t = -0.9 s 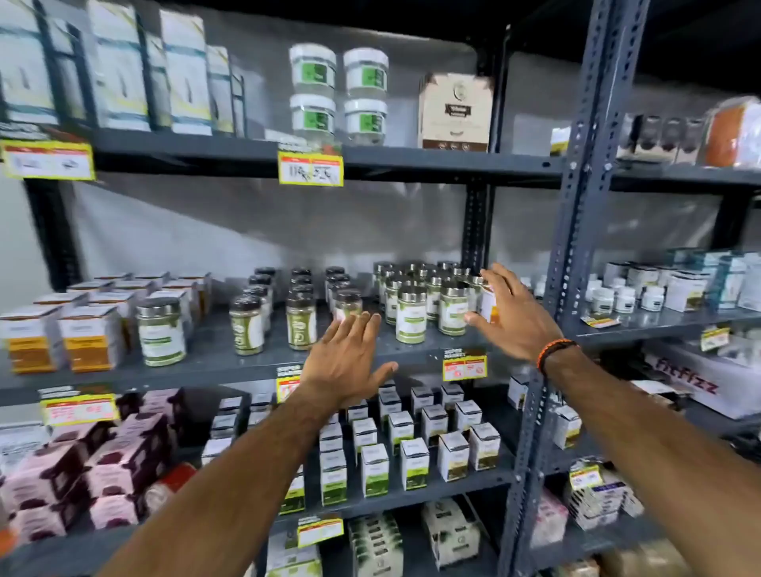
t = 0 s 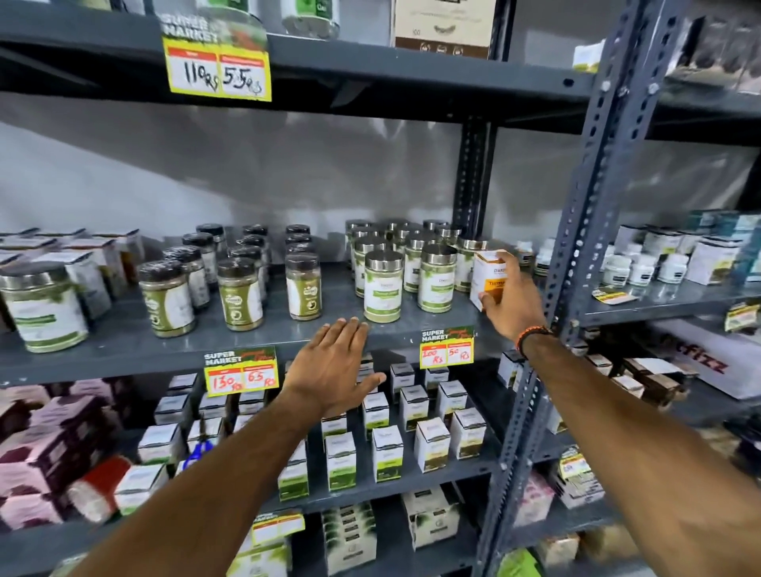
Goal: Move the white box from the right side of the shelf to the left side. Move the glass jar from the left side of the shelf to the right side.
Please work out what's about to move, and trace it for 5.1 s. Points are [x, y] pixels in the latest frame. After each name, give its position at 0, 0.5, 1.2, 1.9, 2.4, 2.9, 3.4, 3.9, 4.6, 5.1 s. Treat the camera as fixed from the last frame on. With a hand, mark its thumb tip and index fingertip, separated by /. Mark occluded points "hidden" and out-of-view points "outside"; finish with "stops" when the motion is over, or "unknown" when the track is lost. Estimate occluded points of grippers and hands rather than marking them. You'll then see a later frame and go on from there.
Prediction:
white and orange turmeric box: [489, 281] [397, 297] [70, 310] [93, 311] [97, 321] stops
glass jar with steel lid and green-white label: [43, 307] [43, 307] [43, 307] [43, 307] [38, 307] outside [315, 320] [498, 290] [491, 284] [487, 279]
left hand: [384, 369]/[363, 319] [261, 397]/[235, 338] outside outside outside outside [90, 415]/[63, 351] [367, 368]/[339, 321] [377, 363]/[346, 319] [378, 366]/[346, 321]
right hand: [486, 299]/[501, 256] [385, 321]/[407, 261] [17, 335]/[51, 267] [34, 314]/[72, 252] outside/[59, 281] outside/[14, 235] [286, 314]/[324, 264] [484, 282]/[508, 253] [470, 302]/[515, 279] [469, 311]/[487, 295]

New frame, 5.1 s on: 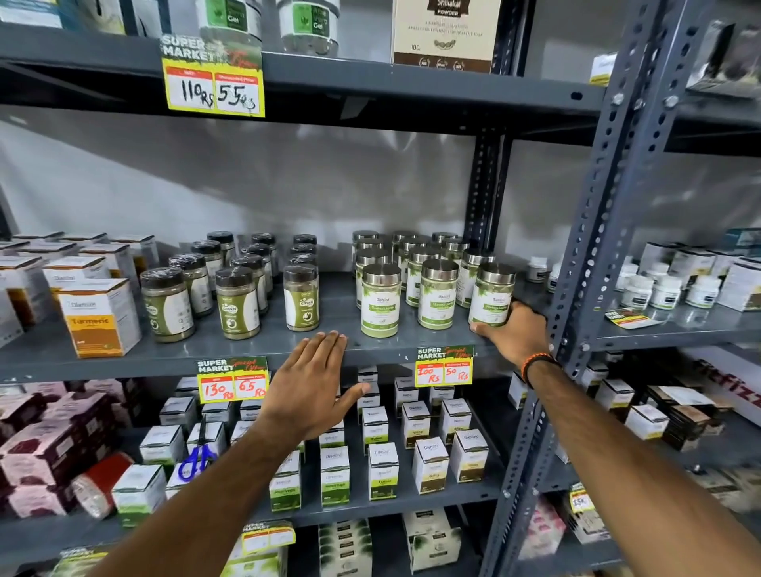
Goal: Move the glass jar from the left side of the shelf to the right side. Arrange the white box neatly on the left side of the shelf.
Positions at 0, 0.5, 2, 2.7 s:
white and orange turmeric box: [100, 318] [100, 318] [96, 308] [61, 306]
left hand: [367, 383]/[339, 334] [369, 382]/[340, 334] outside outside
right hand: [470, 329]/[491, 313] [467, 327]/[490, 316] [20, 326]/[76, 273] outside/[61, 267]

